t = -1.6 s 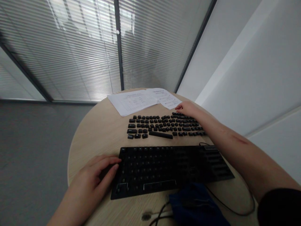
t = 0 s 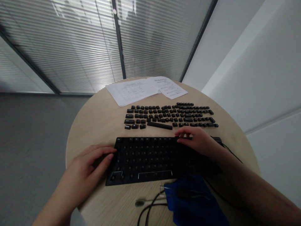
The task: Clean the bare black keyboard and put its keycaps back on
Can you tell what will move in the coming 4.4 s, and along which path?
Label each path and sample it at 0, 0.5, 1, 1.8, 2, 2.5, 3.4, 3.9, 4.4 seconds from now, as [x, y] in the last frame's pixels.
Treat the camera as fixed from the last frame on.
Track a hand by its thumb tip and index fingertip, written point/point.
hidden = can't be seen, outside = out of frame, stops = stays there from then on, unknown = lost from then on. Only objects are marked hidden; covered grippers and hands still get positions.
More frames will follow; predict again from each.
small black keycap: [178, 104] [178, 104] [178, 104] [175, 98] [182, 97] [180, 134] [181, 137] stops
right hand: [179, 141]/[174, 136] [178, 141]/[172, 138] [185, 112]/[180, 112] [176, 98]/[174, 98] [183, 101]/[181, 98] [183, 137]/[178, 135] [182, 140]/[177, 139] stops

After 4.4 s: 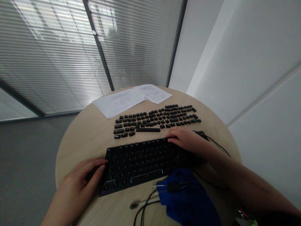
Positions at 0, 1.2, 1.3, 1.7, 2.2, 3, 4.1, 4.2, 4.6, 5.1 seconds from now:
small black keycap: [166, 107] [166, 107] [166, 107] [164, 105] [177, 132] [175, 134] [171, 138] [172, 137] hidden hidden
left hand: [105, 168]/[107, 163] [108, 172]/[107, 164] [108, 172]/[108, 164] [105, 170]/[108, 165] [108, 171]/[108, 165] [102, 170]/[106, 164] [100, 170]/[99, 169] [100, 170]/[100, 168] [99, 171]/[101, 168] [98, 171]/[102, 170]
right hand: [169, 140]/[166, 141] [171, 105]/[168, 104] [169, 105]/[166, 104] [165, 105]/[162, 105] [179, 134]/[177, 135] [176, 137]/[174, 132] [172, 141]/[164, 134] [171, 141]/[165, 136] [176, 121]/[173, 121] [167, 106]/[167, 104]

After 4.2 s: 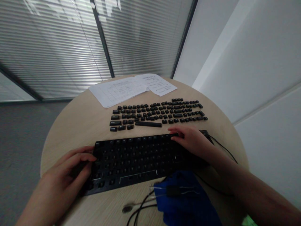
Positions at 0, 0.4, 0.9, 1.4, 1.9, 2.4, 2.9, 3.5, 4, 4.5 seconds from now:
small black keycap: [173, 100] [173, 100] [172, 100] [173, 99] [177, 132] [176, 134] [177, 134] hidden hidden hidden
small black keycap: [176, 100] [176, 100] [176, 100] [176, 100] [176, 100] [176, 100] [176, 100] [176, 100] [176, 100] [176, 93]
right hand: [173, 138]/[166, 131] [180, 117]/[176, 116] [170, 99]/[171, 97] [177, 102]/[174, 100] [180, 134]/[177, 133] [179, 137]/[174, 135] [178, 136]/[170, 131] [183, 118]/[178, 117] [176, 99]/[176, 96] [179, 97]/[176, 95]

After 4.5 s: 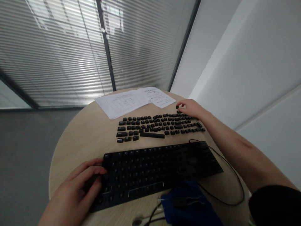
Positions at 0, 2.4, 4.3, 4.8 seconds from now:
small black keycap: [178, 112] [178, 112] [188, 143] [188, 143]
right hand: [180, 110]/[177, 108] [187, 140]/[182, 137] [190, 145]/[182, 136] [190, 146]/[182, 138]

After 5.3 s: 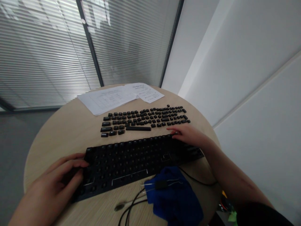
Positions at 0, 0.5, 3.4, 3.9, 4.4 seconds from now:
small black keycap: [168, 105] [168, 105] [176, 134] stops
right hand: [174, 137]/[166, 131] [172, 104]/[171, 103] [176, 135]/[174, 135] stops

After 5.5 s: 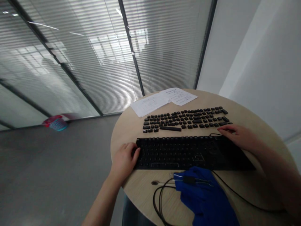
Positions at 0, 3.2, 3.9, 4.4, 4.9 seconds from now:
small black keycap: [149, 117] [140, 145] stops
left hand: [139, 149]/[138, 151] [140, 148]/[142, 145] [139, 147]/[140, 143] [141, 147]/[142, 148] [140, 148]/[142, 148]

